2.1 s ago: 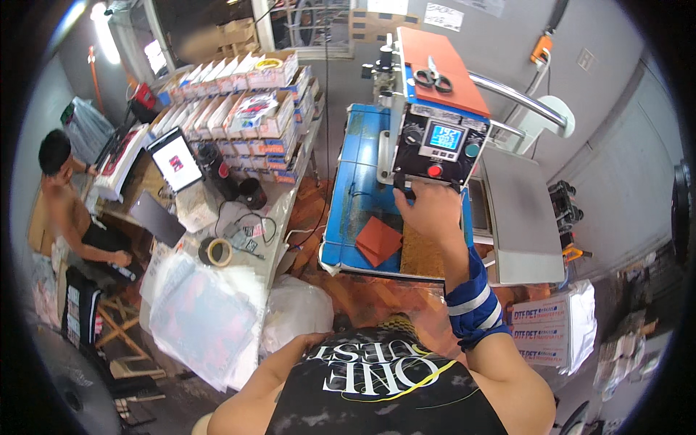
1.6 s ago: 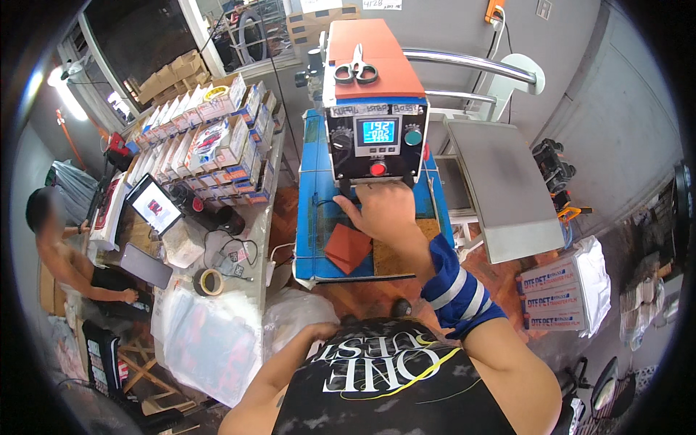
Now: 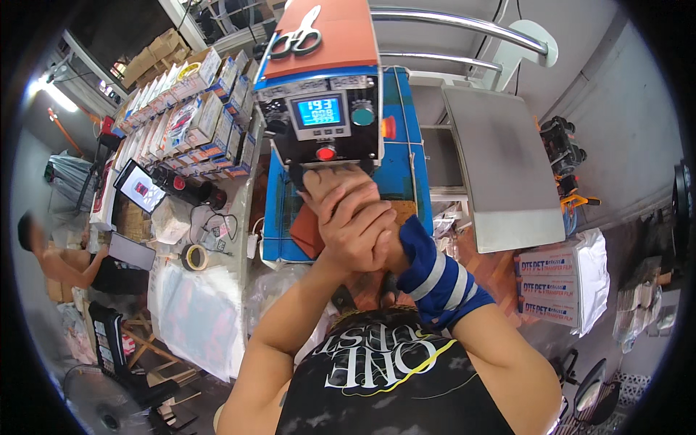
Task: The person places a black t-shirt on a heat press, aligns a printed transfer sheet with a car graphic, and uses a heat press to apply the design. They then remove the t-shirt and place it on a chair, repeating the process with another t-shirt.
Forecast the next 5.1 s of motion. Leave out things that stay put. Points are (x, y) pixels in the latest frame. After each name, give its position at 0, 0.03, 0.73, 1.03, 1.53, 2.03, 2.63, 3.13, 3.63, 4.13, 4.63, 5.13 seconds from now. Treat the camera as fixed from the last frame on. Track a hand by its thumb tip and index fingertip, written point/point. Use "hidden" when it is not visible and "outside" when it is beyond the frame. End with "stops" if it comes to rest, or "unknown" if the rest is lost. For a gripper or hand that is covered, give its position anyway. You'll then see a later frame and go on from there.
heat press head with blue plate: (329, 128) (331, 126) (448, 123) (503, 131) (520, 123) stops
black t-shirt with red car print: hidden hidden (302, 174) (345, 170) (343, 166) (301, 283) outside outside outside stops
plain black t-shirt: hidden hidden hidden hidden hidden (295, 413) (295, 413) (295, 413) (295, 413) (285, 398) (341, 350) (348, 327)
left hand: (388, 230)/(389, 212) (388, 229)/(389, 211) (380, 249)/(384, 245) (280, 231)/(280, 229) (264, 239)/(264, 245) (248, 345)/(257, 328) unknown
right hand: (309, 201)/(333, 189) (309, 201)/(334, 188) (447, 175)/(471, 180) (523, 160)/(534, 162) (432, 238)/(441, 238) (392, 44)/(359, 41) outside (325, 418)/(318, 412) (443, 282)/(440, 274) (346, 319)/(354, 320) (345, 332)/(338, 332) (357, 310)/(348, 310)

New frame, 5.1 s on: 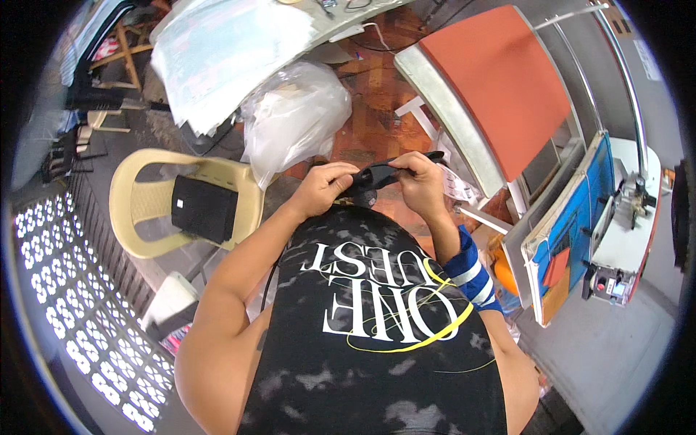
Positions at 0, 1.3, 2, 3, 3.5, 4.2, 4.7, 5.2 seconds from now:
plain black t-shirt: (377, 177) (297, 130) (316, 146) (343, 162) (376, 206) (446, 188) (442, 169) (453, 124)
cardboard shirt insert: hidden (305, 91) (320, 125) (299, 114) (303, 109) (303, 109) (303, 109) hidden
left hand: (349, 175)/(350, 174) (272, 134)/(268, 141) (255, 143)/(250, 148) (312, 135)/(310, 123) (301, 167)/(298, 163) (405, 184)/(420, 170) (364, 61)/(367, 48) (372, 19)/(375, 8)
right hand: (398, 172)/(395, 163) (325, 123)/(327, 128) (362, 112)/(358, 119) (404, 190)/(401, 210) (429, 218)/(422, 228) (474, 229)/(479, 234) (492, 248)/(506, 252) (522, 232)/(527, 220)

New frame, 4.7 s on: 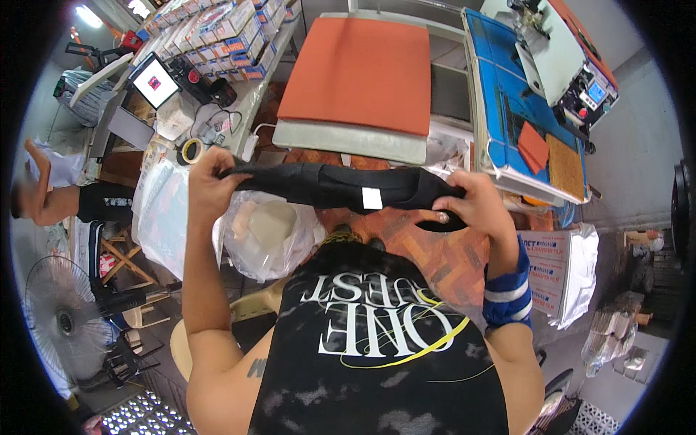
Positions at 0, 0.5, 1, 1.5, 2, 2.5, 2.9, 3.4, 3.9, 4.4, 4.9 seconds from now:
plain black t-shirt: (343, 187) (325, 152) (325, 118) (358, 88) (358, 107) (357, 116) stops
small orange silicone pad: (533, 147) (533, 147) (533, 147) (533, 147) (533, 147) (533, 147) (533, 147) (538, 152) (541, 157) (484, 113) (369, 106)
left hand: (242, 173)/(234, 167) (230, 143)/(223, 137) (234, 108)/(236, 105) (276, 38)/(269, 32) (276, 90)/(279, 98) (263, 120)/(264, 135) (256, 111)/(257, 122) outside/(151, 24) outside outside/(192, 16) (272, 20)/(284, 21)
right hand: (440, 198)/(455, 188) (459, 160)/(450, 147) (468, 153)/(467, 144) (435, 52)/(451, 58) (454, 102)/(450, 109) (453, 146)/(451, 161) (452, 129)/(456, 129) (537, 156)/(552, 166) (542, 162)/(558, 169) (495, 122)/(502, 123) (380, 110)/(387, 108)

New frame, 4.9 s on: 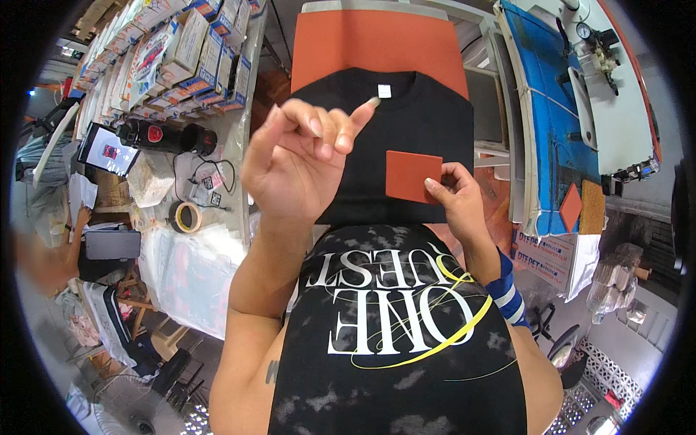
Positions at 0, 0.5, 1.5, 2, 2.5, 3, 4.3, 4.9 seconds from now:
plain black t-shirt: (383, 147) (383, 147) (378, 153) (381, 153) (379, 152) (380, 153) (351, 140) (351, 140)
small orange silicone pad: (413, 176) (381, 149) hidden hidden hidden hidden hidden hidden
left hand: (270, 116)/(308, 139) (287, 133)/(282, 97) (349, 59)/(355, 46) (369, 78)/(365, 69) (368, 81)/(358, 76) (369, 115)/(360, 108) (95, 95)/(98, 104) (94, 99)/(98, 108)
right hand: (427, 181)/(432, 173) (394, 152)/(399, 144) (400, 86)/(402, 79) (400, 83)/(400, 77) (404, 82)/(403, 77) (395, 113)/(410, 112) (393, 111)/(400, 94) (394, 113)/(405, 96)

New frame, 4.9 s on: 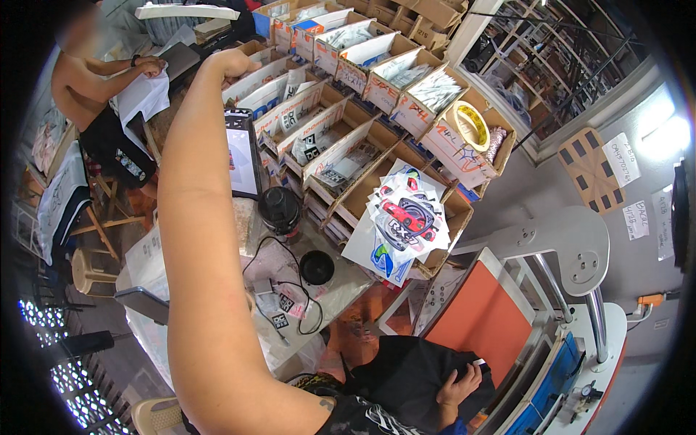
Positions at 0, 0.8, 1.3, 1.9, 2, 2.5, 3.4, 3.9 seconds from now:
left hand: (264, 60)/(254, 72) (246, 53)/(240, 56) (241, 71)/(238, 75) (250, 58)/(255, 54) (252, 59)/(258, 55) (252, 66)/(258, 64) (255, 62)/(255, 56) (250, 68)/(258, 63)

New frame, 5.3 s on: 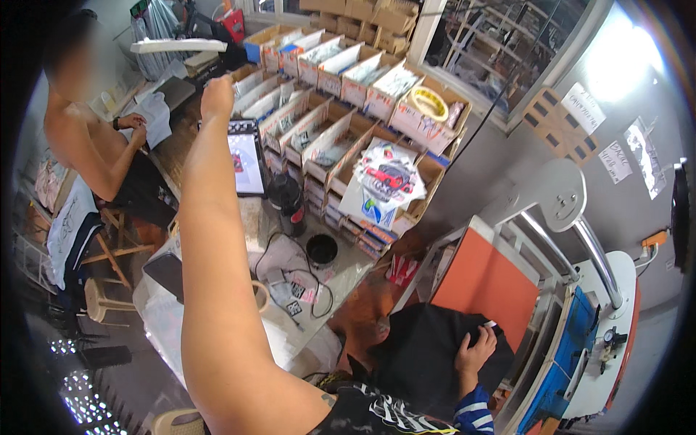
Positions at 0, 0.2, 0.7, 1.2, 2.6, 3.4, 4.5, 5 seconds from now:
small neck label transfer: hidden (231, 90) (226, 80) (451, 353) (476, 333) stops
left hand: (230, 87)/(228, 87) (227, 83)/(224, 81) (213, 80)/(213, 77) (438, 346)/(439, 342) (461, 330)/(476, 329) (450, 337)/(470, 335) unknown
right hand: (469, 336)/(482, 328) (469, 337)/(482, 328) (468, 334)/(481, 326) (469, 371)/(468, 368) (471, 353)/(477, 341) stops

